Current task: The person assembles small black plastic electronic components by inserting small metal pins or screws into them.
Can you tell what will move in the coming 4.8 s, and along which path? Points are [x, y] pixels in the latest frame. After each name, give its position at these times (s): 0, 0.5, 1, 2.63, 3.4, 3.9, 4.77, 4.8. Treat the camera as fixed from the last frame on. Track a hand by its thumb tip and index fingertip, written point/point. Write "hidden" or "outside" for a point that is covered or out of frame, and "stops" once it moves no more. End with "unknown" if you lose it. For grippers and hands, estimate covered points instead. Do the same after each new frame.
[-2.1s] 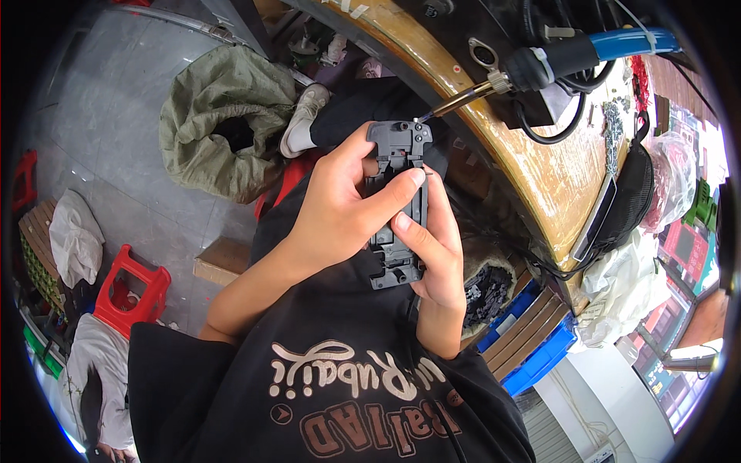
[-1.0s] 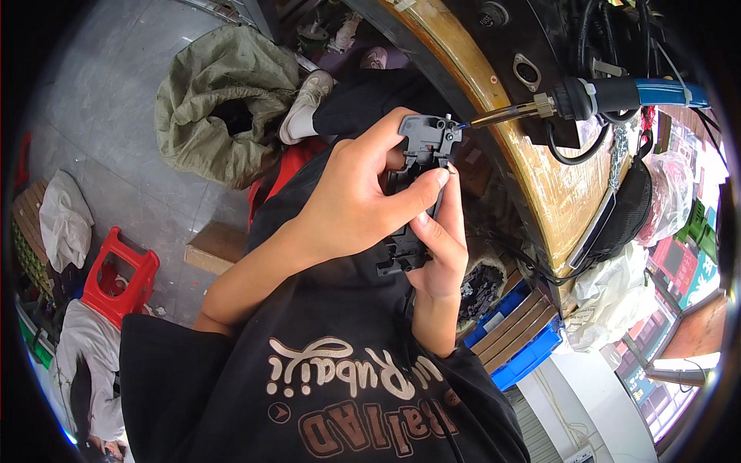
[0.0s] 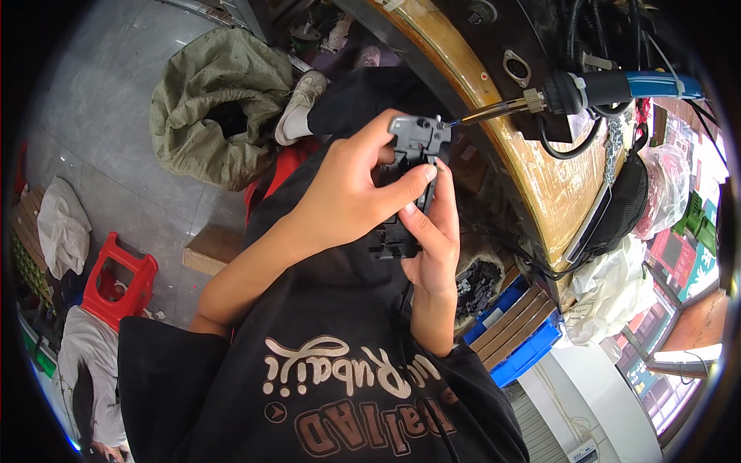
black plastic chassis: [409, 188] [486, 284] [478, 287] hidden hidden hidden hidden hidden
black plastic chassis: hidden hidden hidden [352, 250] [409, 278] [404, 277] [380, 201] [380, 200]
small metal pin: hidden hidden hidden [597, 213] [452, 278] [451, 278] hidden hidden
left hand: [423, 175]/[423, 138] [299, 100]/[297, 92] unknown
right hand: [408, 205]/[414, 150] [475, 295]/[488, 289] [469, 286]/[476, 298] [597, 216]/[601, 208] [455, 282]/[464, 274] [454, 276]/[468, 270] [396, 248]/[402, 176] [395, 248]/[400, 177]

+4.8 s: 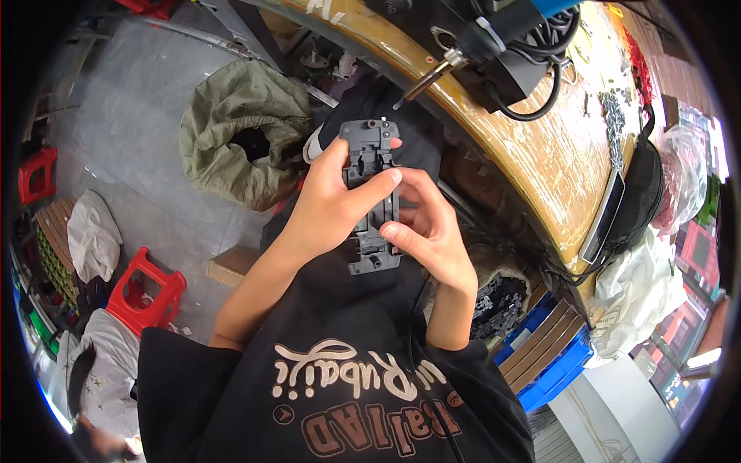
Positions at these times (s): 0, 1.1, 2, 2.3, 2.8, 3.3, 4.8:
black plastic chassis: [372, 197] [375, 173] [399, 211] [481, 289] hidden hidden hidden
right hand: [380, 235]/[386, 172] [378, 222]/[391, 153] [404, 231]/[411, 197] [477, 299]/[486, 289] [537, 311]/[546, 311] [600, 127]/[605, 121] [611, 185]/[616, 178]

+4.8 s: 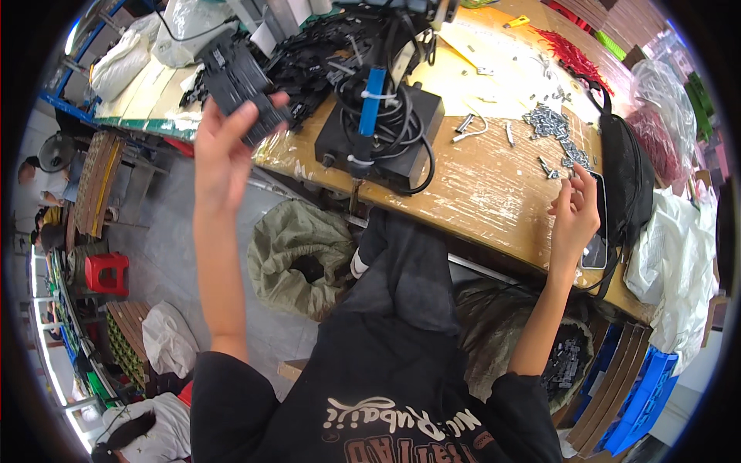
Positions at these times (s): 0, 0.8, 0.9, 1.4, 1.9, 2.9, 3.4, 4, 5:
black plastic chassis: [241, 88] [405, 299] [405, 298] [404, 303] [403, 306] [404, 307] [402, 312] [395, 322] [359, 316]
small metal pin: hidden [433, 258] [438, 256] [426, 271] [419, 271] [422, 271] [429, 283] [426, 299] hidden
left hand: [251, 103]/[250, 84] [393, 330]/[380, 310] [394, 328]/[382, 308] [392, 328]/[383, 312] [392, 331]/[384, 316] [393, 330]/[387, 317] [393, 334]/[389, 321] [379, 338]/[385, 325] [372, 299]/[388, 286]
right hand: [568, 183]/[569, 173] [441, 267]/[440, 256] [443, 265]/[443, 251] [435, 269]/[433, 246] [430, 275]/[435, 242] [429, 274]/[429, 264] [437, 288]/[439, 276] [438, 299]/[443, 291] [399, 285]/[391, 275]

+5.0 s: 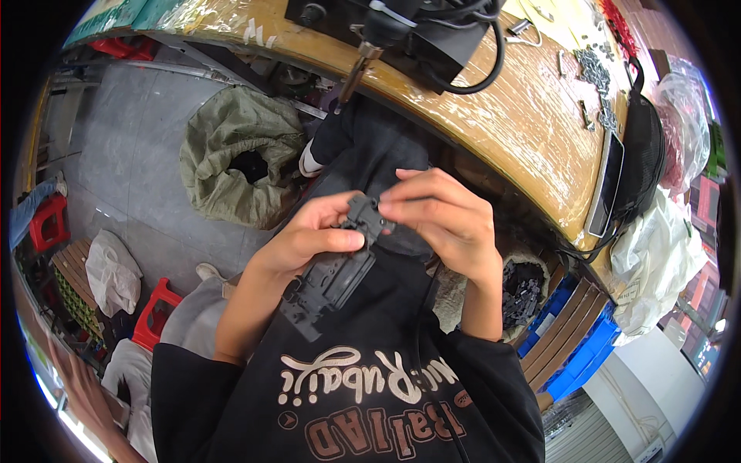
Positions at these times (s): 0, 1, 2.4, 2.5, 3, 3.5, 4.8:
black plastic chassis: [338, 264] [332, 193] [359, 161] [360, 157] [366, 140] [357, 121] [383, 159]
left hand: [358, 240]/[379, 219] [338, 156]/[335, 135] [366, 126]/[361, 118] [365, 124]/[361, 114] [367, 105]/[366, 96] [353, 97]/[344, 85] [384, 128]/[374, 111]
right hand: [397, 221]/[390, 207] [352, 235]/[358, 202] [379, 178]/[378, 159] [378, 175]/[376, 157] [373, 150]/[375, 140] [357, 137]/[366, 134] [395, 168]/[397, 163]

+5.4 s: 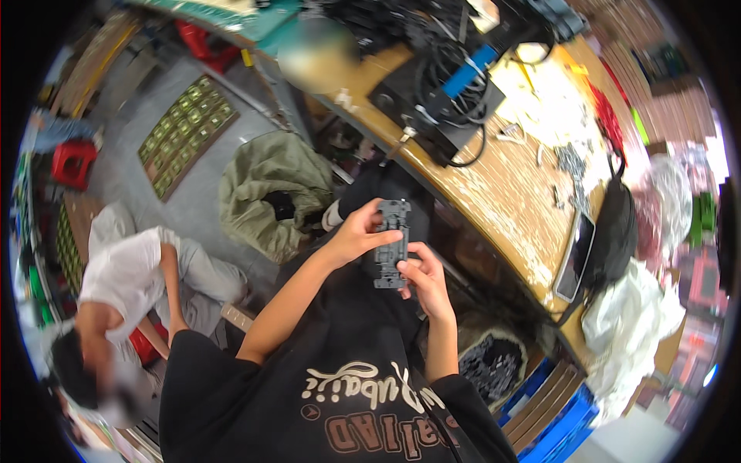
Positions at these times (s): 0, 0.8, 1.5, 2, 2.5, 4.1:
left hand: [400, 234]/[399, 213] [352, 215]/[357, 212] [282, 219]/[283, 220] [289, 229]/[289, 219] [317, 229]/[311, 218] [246, 183]/[251, 185]
right hand: [401, 265]/[401, 253] [486, 368]/[490, 372] [493, 368]/[508, 371] [514, 356]/[520, 352] [552, 331]/[545, 320] [546, 311]/[555, 307]

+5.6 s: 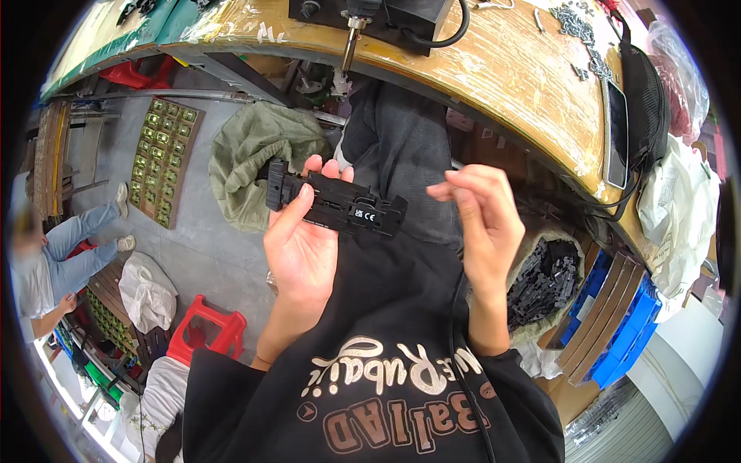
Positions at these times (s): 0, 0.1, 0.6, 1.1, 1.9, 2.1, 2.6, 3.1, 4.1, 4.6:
black plastic chassis: [336, 203] [332, 201] [317, 203] [316, 203] [321, 214] [322, 216] [315, 222] [346, 241] [351, 152] [351, 148]
small metal pin: hidden [431, 192] [414, 197] [393, 196] [391, 205] [392, 209] hidden hidden hidden hidden
left hand: [303, 189]/[304, 163] [300, 189]/[299, 163] [282, 202]/[277, 171] [284, 205]/[273, 173] [298, 220]/[263, 181] [305, 223]/[266, 186] [313, 234]/[277, 198] [368, 207]/[381, 189] [357, 124]/[351, 100] [357, 122]/[350, 99]
right hand: [458, 191]/[450, 178] [430, 200]/[432, 187] [421, 198]/[420, 186] [400, 203]/[413, 173] [401, 211]/[416, 164] [405, 215]/[414, 161] [401, 213]/[393, 198] [400, 195]/[388, 183] [358, 155]/[370, 143] [356, 149]/[365, 139]

